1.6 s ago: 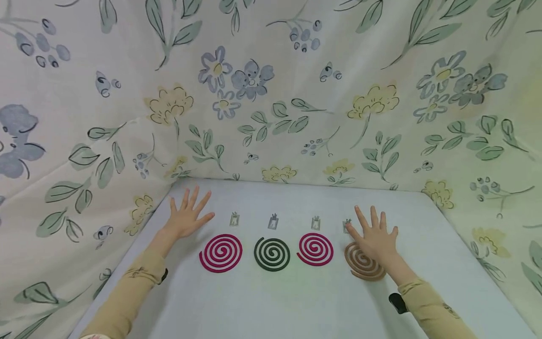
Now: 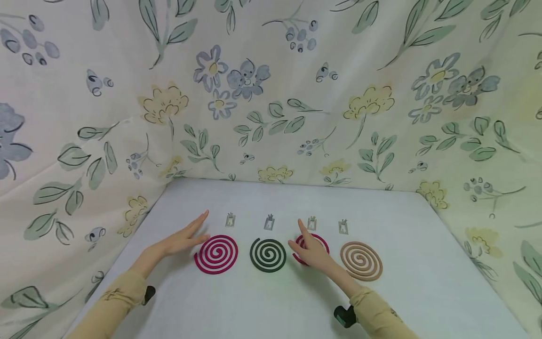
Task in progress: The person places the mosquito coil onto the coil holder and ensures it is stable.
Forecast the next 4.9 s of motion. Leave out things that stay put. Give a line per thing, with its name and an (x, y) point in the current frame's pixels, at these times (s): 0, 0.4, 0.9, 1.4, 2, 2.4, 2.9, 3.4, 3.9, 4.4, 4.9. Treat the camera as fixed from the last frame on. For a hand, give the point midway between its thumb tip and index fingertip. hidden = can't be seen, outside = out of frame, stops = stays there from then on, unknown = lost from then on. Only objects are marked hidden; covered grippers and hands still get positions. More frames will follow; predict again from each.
magenta spiral mosquito coil: (217, 254) (217, 254) (217, 254) (217, 254) (217, 254) (218, 255) (218, 254) (218, 253) (218, 253) (220, 250) (223, 242)
left hand: (206, 224) (206, 227) (205, 235) (206, 240) (206, 243) (205, 245) (206, 247) (206, 247) (207, 246) (207, 247) (208, 239)
right hand: (293, 232) (278, 234) (263, 243) (248, 251) (235, 258) (231, 263) (233, 261) (231, 258) (231, 255) (234, 250) (239, 241)

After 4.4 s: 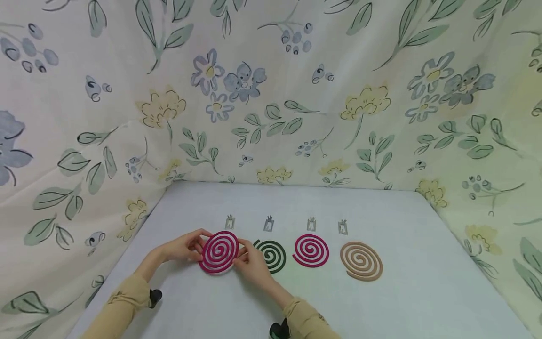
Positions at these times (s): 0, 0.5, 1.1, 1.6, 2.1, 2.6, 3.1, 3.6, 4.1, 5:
magenta spiral mosquito coil: (219, 252) (222, 243) (225, 233) (229, 221) (230, 210) (233, 207) (234, 211) (235, 213) (232, 215) (230, 216)
left hand: (207, 249) (208, 242) (207, 231) (210, 222) (210, 210) (214, 208) (215, 212) (218, 214) (215, 217) (213, 217)
right hand: (233, 252) (238, 243) (244, 233) (246, 224) (247, 215) (248, 215) (249, 217) (247, 220) (245, 222) (241, 225)

